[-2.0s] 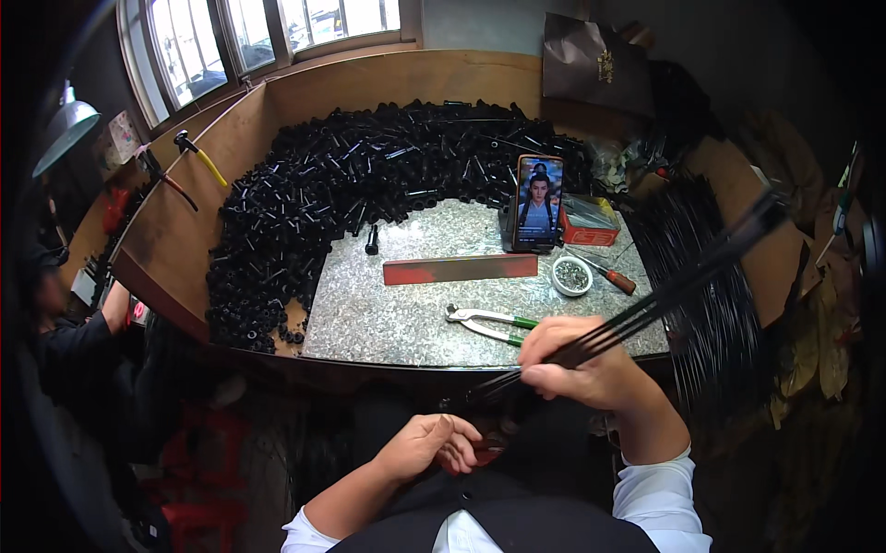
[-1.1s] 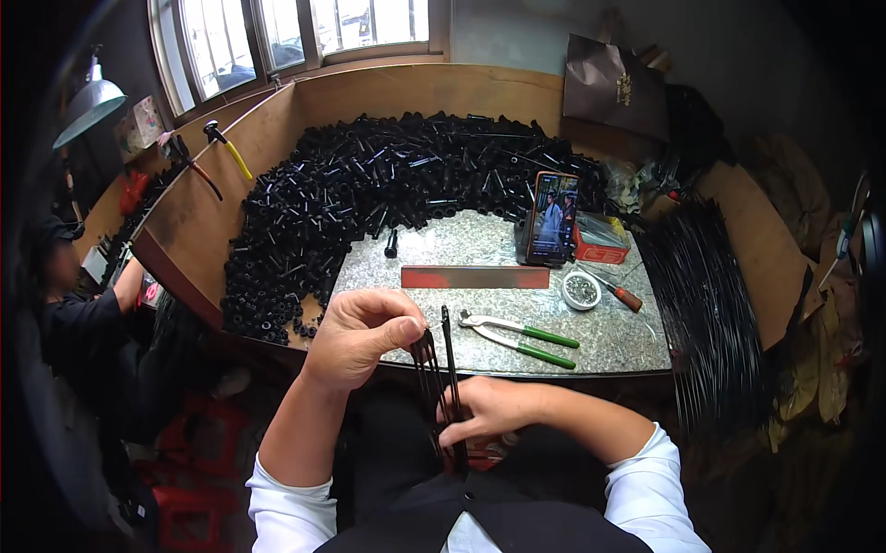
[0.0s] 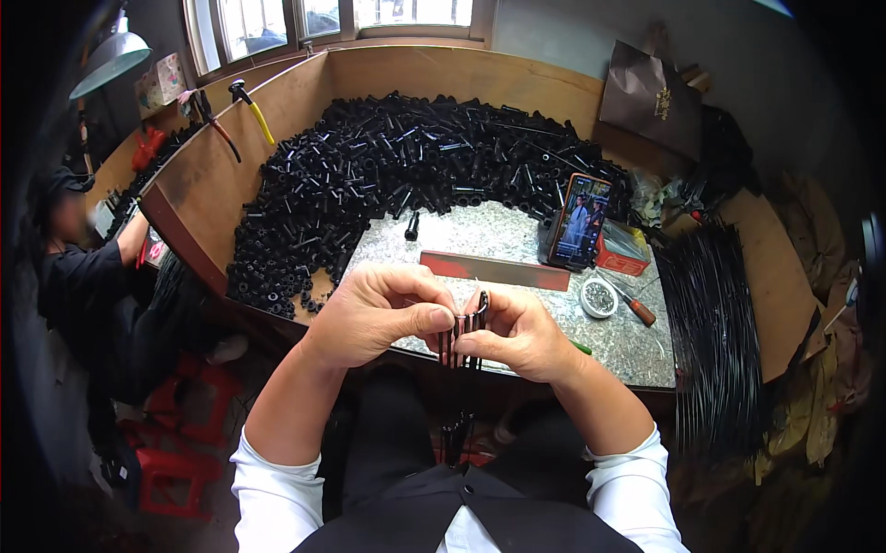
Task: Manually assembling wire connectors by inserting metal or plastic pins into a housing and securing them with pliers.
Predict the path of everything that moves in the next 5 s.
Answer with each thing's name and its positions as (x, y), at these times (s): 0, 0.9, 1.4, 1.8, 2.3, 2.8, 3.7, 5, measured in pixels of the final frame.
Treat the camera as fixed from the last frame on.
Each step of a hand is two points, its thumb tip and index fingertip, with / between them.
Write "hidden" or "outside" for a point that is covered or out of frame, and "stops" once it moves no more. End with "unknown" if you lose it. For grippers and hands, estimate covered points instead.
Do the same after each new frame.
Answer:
bundle of thin black ribs: (460, 357) (452, 346) (469, 337) (478, 331) (477, 343) (477, 342) (470, 341) (459, 353)
round black plastic hub: hidden hidden hidden hidden hidden (379, 246) (454, 282) (463, 308)
left hand: (448, 313)/(453, 315) (435, 293)/(442, 296) (269, 262)/(267, 265) (314, 283)/(307, 283) (313, 291)/(314, 283) (380, 253)/(384, 233) (449, 300)/(458, 266) (445, 316)/(472, 278)
right hand: (459, 347)/(460, 326) (445, 334)/(451, 316) (470, 319)/(479, 302) (470, 322)/(488, 309) (470, 324)/(485, 313) (472, 310)/(480, 303) (460, 319)/(465, 302) (456, 347)/(439, 343)

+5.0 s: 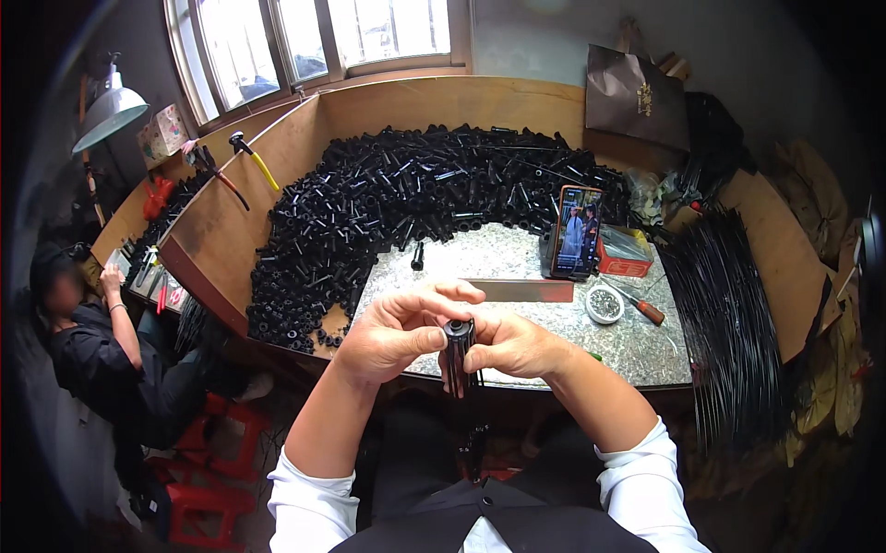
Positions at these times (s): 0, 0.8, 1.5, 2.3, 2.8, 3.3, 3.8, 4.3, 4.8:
bundle of thin black ribs: (461, 371) (452, 359) (432, 346) (415, 355) (423, 368) (444, 379) (457, 379) (457, 396) (445, 398)
round black plastic hub: (458, 329) (438, 310) (428, 331) (412, 342) (422, 357) (442, 368) (454, 371) (454, 389) (441, 391)
green-handled pliers: (595, 357) (595, 357) (595, 357) (523, 342) (531, 345) (522, 346) (517, 358) (509, 411) (505, 424)
left hand: (442, 338)/(464, 301) (441, 329)/(436, 301) (453, 338)/(438, 318) (436, 336)/(422, 332) (449, 353)/(436, 355) (489, 389)/(451, 348) (502, 377)/(477, 356) (499, 423)/(485, 385) (471, 430)/(471, 392)
right hand: (459, 366)/(444, 363) (448, 342)/(442, 336) (436, 351)/(454, 349) (524, 364)/(540, 355) (544, 363)/(558, 353) (558, 342)/(574, 326) (559, 353)/(566, 342) (541, 446)/(547, 435) (544, 433)/(538, 451)

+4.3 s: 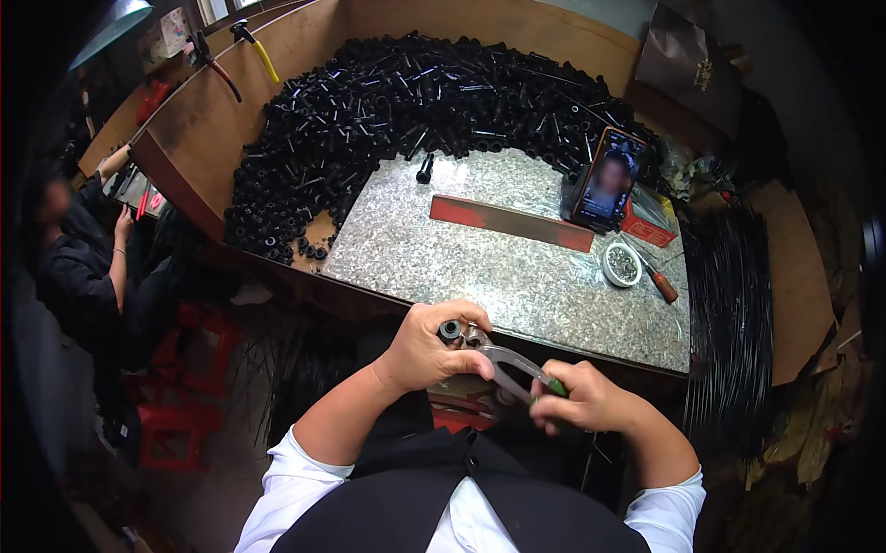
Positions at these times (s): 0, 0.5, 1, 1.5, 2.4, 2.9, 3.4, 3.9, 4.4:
bundle of thin black ribs: (451, 340) (437, 340) (442, 341) (453, 352) (438, 339) (428, 347) (431, 349) (433, 348) (441, 352)
round black plastic hub: (450, 330) (435, 331) (441, 332) (450, 344) (438, 333) (428, 339) (432, 342) (434, 341) (442, 345)
green-handled pliers: (512, 371) (505, 386) (512, 367) (511, 363) (509, 355) (619, 249) (594, 243) (601, 241) (507, 365)
left hand: (496, 382)/(485, 331) (465, 387)/(467, 337) (482, 380)/(467, 332) (488, 399)/(477, 342) (489, 370)/(468, 313) (472, 380)/(454, 304) (476, 385)/(459, 306) (478, 382)/(462, 305) (489, 365)/(471, 307)
right hand: (532, 410)/(540, 399) (538, 397)/(526, 415) (547, 392)/(546, 375) (560, 391)/(538, 341) (523, 383)/(533, 365) (633, 277)/(640, 275) (629, 266)/(626, 265) (625, 267)/(630, 262) (467, 366)/(472, 345)

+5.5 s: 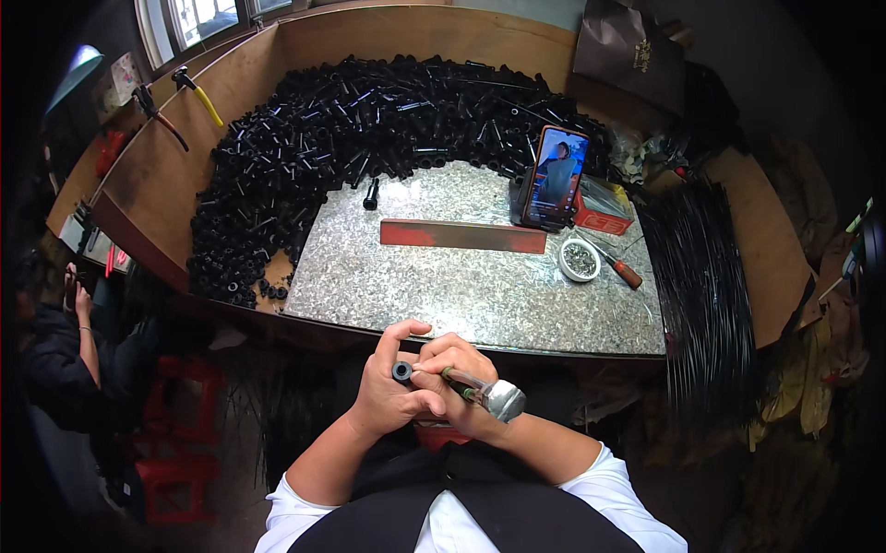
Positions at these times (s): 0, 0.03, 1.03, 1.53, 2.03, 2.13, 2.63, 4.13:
bundle of thin black ribs: (403, 379) (402, 379) (399, 375) (400, 377) (393, 374) (392, 373) (380, 369) (356, 358)
round black plastic hub: (401, 372) (401, 372) (398, 369) (398, 370) (391, 367) (390, 365) (379, 362) (351, 351)
green-handled pliers: (479, 390) (478, 390) (470, 387) (464, 388) (456, 381) (445, 388) (404, 380) (416, 356)
left hand: (448, 413)/(421, 329) (447, 413)/(421, 330) (437, 409)/(418, 326) (439, 406)/(415, 324) (439, 391)/(412, 323) (435, 399)/(409, 321) (427, 380)/(400, 320) (388, 383)/(379, 313)
right hand: (415, 381)/(422, 369) (415, 381)/(422, 370) (413, 385)/(421, 367) (416, 376)/(423, 368) (409, 378)/(415, 362) (408, 379)/(412, 361) (400, 373)/(401, 359) (442, 387)/(428, 338)

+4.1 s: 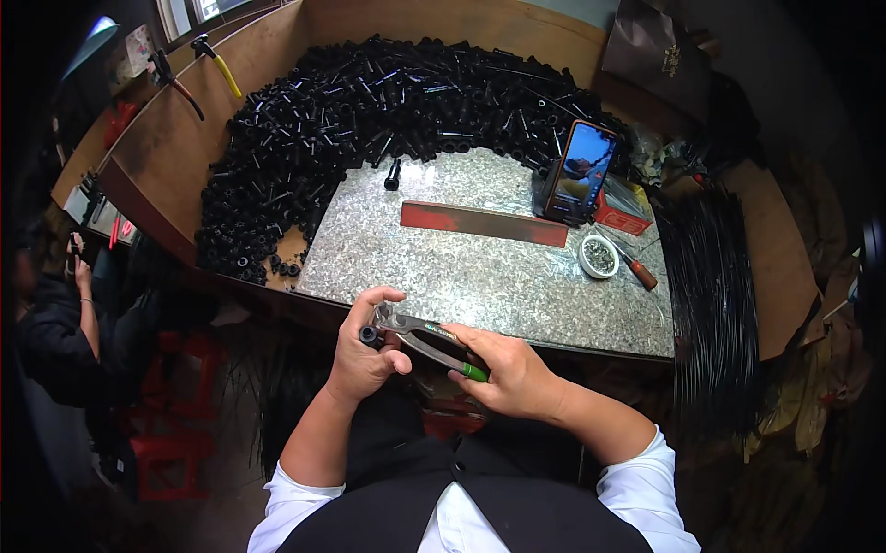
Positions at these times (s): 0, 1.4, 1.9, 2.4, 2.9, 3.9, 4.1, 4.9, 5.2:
bundle of thin black ribs: (374, 341) (378, 344) (402, 346) (411, 344) (407, 351) (412, 348) (411, 347) (180, 316) hidden
round black plastic hub: (368, 335) (374, 337) (397, 339) (406, 337) (405, 344) (410, 340) (407, 340) hidden hidden
green-handled pliers: (435, 343) (457, 356) (473, 355) (483, 350) (476, 357) (485, 360) (476, 362) (519, 286) (540, 272)
left hand: (408, 370)/(398, 296) (425, 363)/(409, 310) (452, 371)/(434, 327) (464, 355)/(435, 322) (463, 366)/(435, 322) (461, 362)/(442, 321) (453, 353)/(440, 320) unknown
right hand: (458, 376)/(448, 324) (493, 375)/(471, 326) (508, 369)/(482, 329) (514, 362)/(489, 317) (520, 373)/(491, 327) (528, 379)/(492, 340) (519, 382)/(483, 341) (524, 318)/(530, 272) (545, 305)/(542, 269)

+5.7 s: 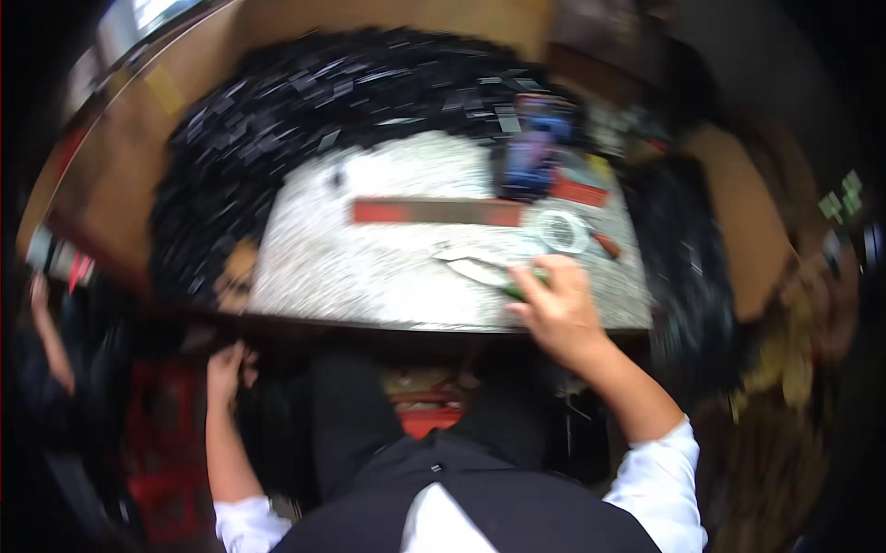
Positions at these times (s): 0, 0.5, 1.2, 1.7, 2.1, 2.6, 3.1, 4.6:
loose bunch of thin black ribs: hidden hidden (670, 274) (696, 237) (720, 189) (611, 150) (397, 198) (350, 213)
left hand: (239, 345)/(245, 358) (267, 331)/(251, 318) (283, 338)/(265, 326) (286, 341)/(269, 327) (301, 334)/(291, 322) (537, 374)/(538, 327) (449, 231)/(491, 223) (392, 210)/(401, 181)
right hand: (523, 306)/(522, 267) (657, 284)/(669, 283) (644, 278)/(653, 277) (696, 249)/(710, 210) (721, 207)/(737, 172) (662, 207)/(654, 200) (478, 231)/(476, 223) (541, 145)/(527, 155)

